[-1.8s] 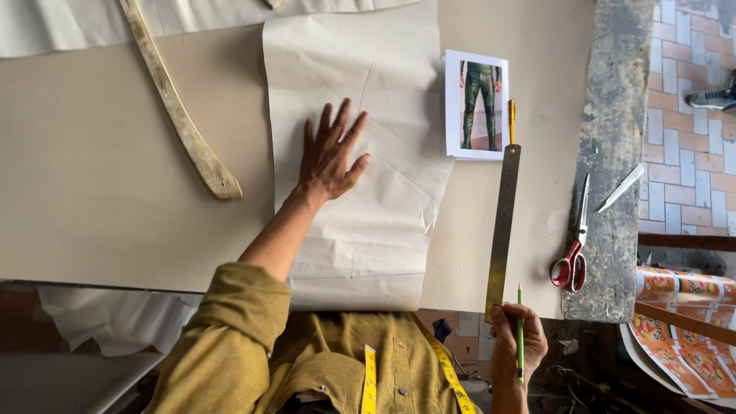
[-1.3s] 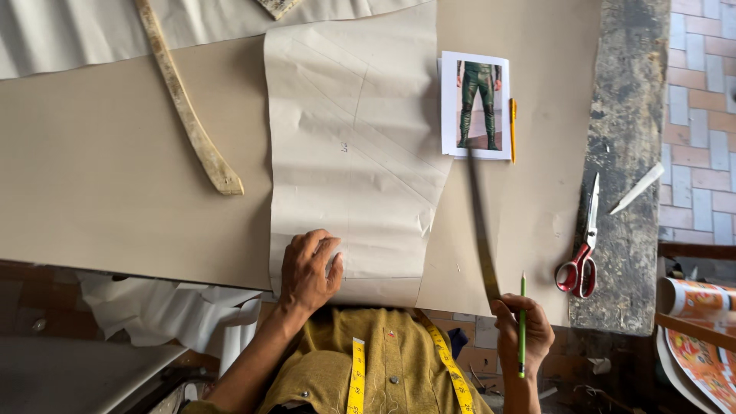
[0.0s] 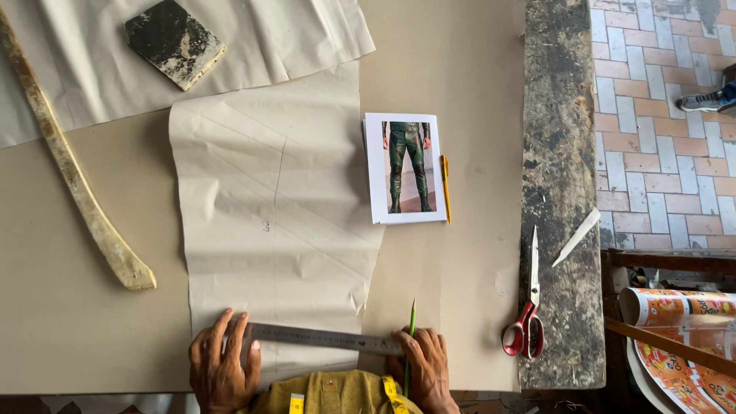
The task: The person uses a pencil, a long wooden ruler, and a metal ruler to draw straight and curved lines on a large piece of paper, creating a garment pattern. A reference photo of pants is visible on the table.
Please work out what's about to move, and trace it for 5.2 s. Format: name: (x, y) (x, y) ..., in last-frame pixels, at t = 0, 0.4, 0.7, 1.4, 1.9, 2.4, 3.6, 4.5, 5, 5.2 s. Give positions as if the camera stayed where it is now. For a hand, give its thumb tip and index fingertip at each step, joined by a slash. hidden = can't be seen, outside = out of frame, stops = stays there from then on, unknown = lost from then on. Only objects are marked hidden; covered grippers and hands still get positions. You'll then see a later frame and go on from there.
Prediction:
metal ruler: (322, 338) (325, 335) (323, 330) (313, 307) (310, 296) (309, 299) (307, 292) (315, 291) (316, 284) (312, 294)
green pencil: (409, 347) (416, 337) (414, 334) (397, 317) (392, 311) (393, 320) (386, 333) (388, 336) (384, 323) (385, 331)
left hand: (254, 343)/(243, 315) (257, 338)/(247, 314) (258, 332)/(248, 310) (255, 316)/(245, 307) (252, 312)/(246, 307) (250, 313)/(245, 309) (250, 292)/(244, 287) (256, 286)/(249, 277) (260, 280)/(253, 272) (256, 290)/(249, 281)
right hand: (390, 358)/(396, 330) (393, 351)/(401, 323) (391, 351)/(399, 324) (382, 311)/(381, 305) (378, 304)/(377, 302) (376, 309)/(376, 306) (368, 323)/(369, 322) (370, 323)/(372, 323) (369, 319)/(373, 318) (372, 326)/(372, 327)

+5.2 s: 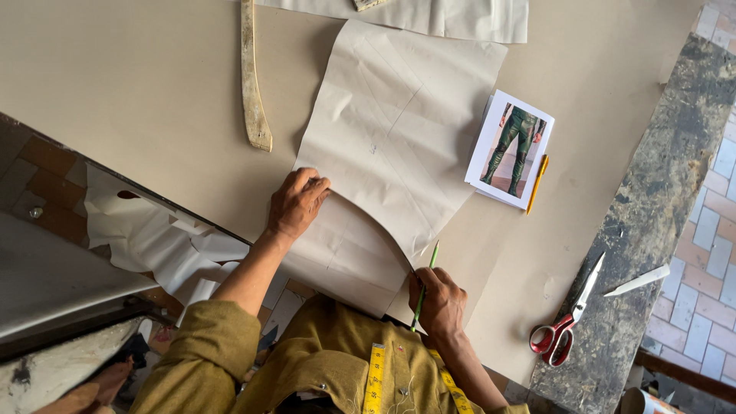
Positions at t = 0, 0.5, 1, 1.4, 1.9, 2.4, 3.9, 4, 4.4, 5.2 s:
metal ruler: (377, 224) (365, 232) (367, 230) (367, 223) (367, 223) (369, 228) (424, 195) (431, 195) (450, 255) outside
green pencil: (424, 287) (414, 294) (415, 284) (416, 278) (415, 275) (416, 277) (461, 262) (468, 268) (533, 319) outside
left hand: (327, 195)/(328, 184) (325, 192)/(328, 182) (333, 185)/(335, 177) (330, 181)/(332, 172) (329, 178)/(329, 168) (331, 181)/(334, 170) (360, 224)/(353, 178) (367, 220)/(359, 174) (378, 191)/(366, 146) (403, 236)/(422, 236)
right hand: (415, 277)/(414, 278) (400, 287)/(405, 279) (389, 294)/(409, 294) (390, 285)/(408, 289) (387, 283)/(407, 290) (389, 285)/(410, 285) (436, 265)/(432, 266) (443, 267)/(438, 267) (517, 316)/(509, 315) outside

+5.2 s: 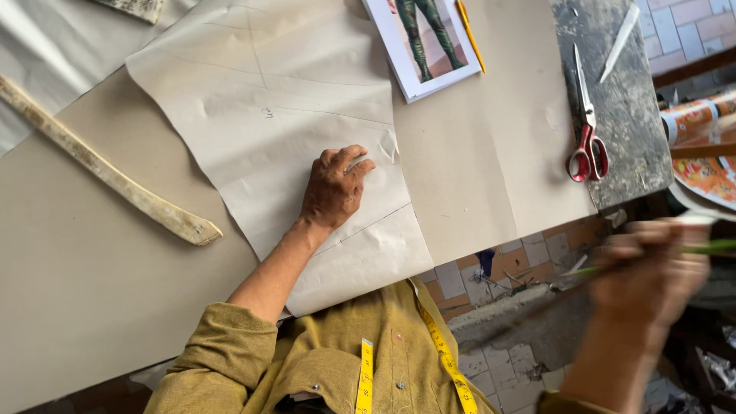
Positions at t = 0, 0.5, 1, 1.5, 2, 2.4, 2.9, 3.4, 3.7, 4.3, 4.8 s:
metal ruler: (541, 313) (476, 246) (435, 258) (400, 241) (399, 230) (400, 232) (399, 235) (402, 239) (404, 240) (404, 236) (402, 243)
green pencil: (655, 258) (489, 271) (454, 280) (426, 273) (424, 271) (420, 264) (419, 267) (450, 263) (471, 195) (429, 144) (424, 273)
left hand: (361, 180)/(373, 166) (379, 204)/(375, 162) (375, 204)/(372, 159) (374, 197)/(371, 164) (366, 198)/(370, 182) (370, 195)/(379, 183) (369, 196)/(378, 185) (371, 197)/(381, 187) (372, 198)/(382, 186) (372, 194)/(382, 183) (369, 200)/(381, 191)
right hand: (683, 225)/(653, 234) (469, 264)/(452, 263) (436, 273)/(422, 280) (410, 270)/(406, 286) (414, 262)/(408, 269) (405, 258)/(402, 273) (401, 263)/(396, 270) (442, 254)/(435, 261) (452, 190)/(447, 187) (407, 142)/(408, 148) (415, 287)/(413, 287)

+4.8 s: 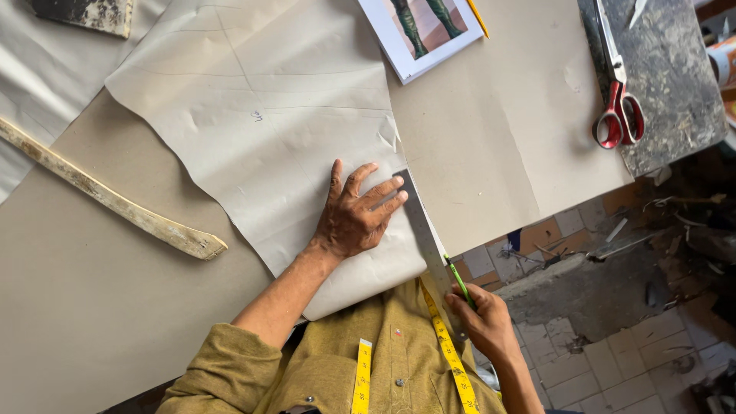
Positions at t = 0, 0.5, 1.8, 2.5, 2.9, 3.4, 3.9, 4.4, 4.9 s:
metal ruler: (432, 255) (436, 276) (441, 250) (439, 231) (435, 230) (419, 254) (403, 278) (415, 239) (441, 211)
green pencil: (460, 283) (465, 309) (563, 267) (479, 232) (472, 233) (463, 256) (454, 278) (446, 299) (490, 270)
paper pattern sheet: (281, 133) (290, 126) (277, 121) (277, 121) (277, 121) (277, 121) (277, 121) (190, 170) (215, 196)
left hand: (391, 216)/(404, 205) (391, 210)/(397, 187) (415, 219)/(401, 194) (427, 218)/(407, 188) (425, 217)/(405, 189) (414, 224)/(394, 198) (396, 282)/(381, 247) (316, 221)/(293, 188) (303, 176)/(251, 129)
right hand: (451, 298)/(449, 297) (456, 322)/(455, 317) (548, 257)/(504, 259) (443, 210)/(444, 199) (439, 208)/(440, 200) (398, 191)/(400, 181) unknown

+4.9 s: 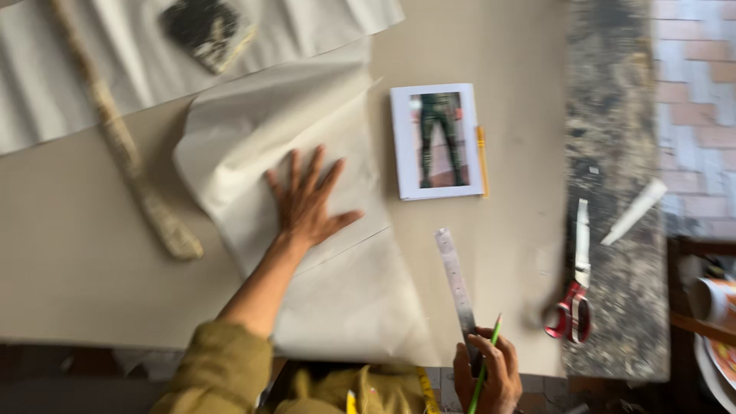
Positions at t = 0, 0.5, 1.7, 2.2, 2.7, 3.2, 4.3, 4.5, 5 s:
metal ruler: (460, 297) (390, 305) (319, 297) (328, 306) (325, 305) (328, 320) (339, 306) stops
green pencil: (484, 365) (425, 371) (340, 366) (340, 366) (339, 364) (362, 360) (341, 228) (355, 307) (362, 374)
paper pattern sheet: (301, 201) (340, 202) (334, 179) stops
left hand: (363, 218)/(341, 164) (325, 210)/(331, 180) (303, 252)/(314, 199) (308, 255)/(314, 255) (289, 274)/(304, 265) (297, 293)/(302, 272) (328, 318)/(319, 272) (324, 315)/(320, 269) (313, 316)/(329, 281)
right hand: (458, 345)/(471, 337) (405, 340)/(405, 334) (335, 336)/(335, 332) (335, 338)/(334, 334) (335, 335)/(334, 333) (351, 318)/(350, 304) (310, 236)/(314, 236) (335, 281)/(336, 271) (365, 342)/(366, 321)

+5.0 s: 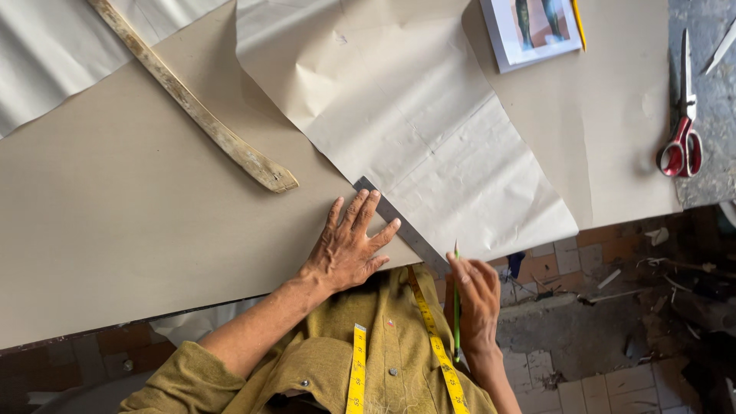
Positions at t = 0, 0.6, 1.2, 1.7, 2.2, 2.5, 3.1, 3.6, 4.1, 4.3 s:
metal ruler: (415, 240) (410, 234) (406, 231) (399, 241) (390, 239) (390, 237) (449, 259) (479, 179) (394, 186) (410, 184)
green pencil: (457, 302) (456, 235) (454, 234) (452, 239) (435, 258) (433, 263) (495, 347) (544, 266) (471, 198) (492, 187)
paper pattern sheet: (391, 94) (391, 94) (391, 94) (391, 94) (391, 94) (391, 94) (381, 112) (370, 100) stops
left hand: (387, 258)/(395, 219) (389, 251)/(393, 214) (388, 241)/(393, 208) (374, 235)/(382, 217) (383, 231)/(373, 228) (384, 229)/(373, 226) (377, 209)/(367, 188) (404, 216)/(402, 174) (353, 209)/(337, 201) (345, 204)/(343, 198)
right hand: (449, 272)/(449, 251) (422, 219)/(417, 214) (420, 220)/(415, 213) (417, 223)/(414, 216) (408, 232)/(407, 221) (405, 237)/(404, 226) (488, 304)/(487, 294) (526, 223)/(528, 217) (455, 182)/(447, 175) (475, 170)/(479, 143)

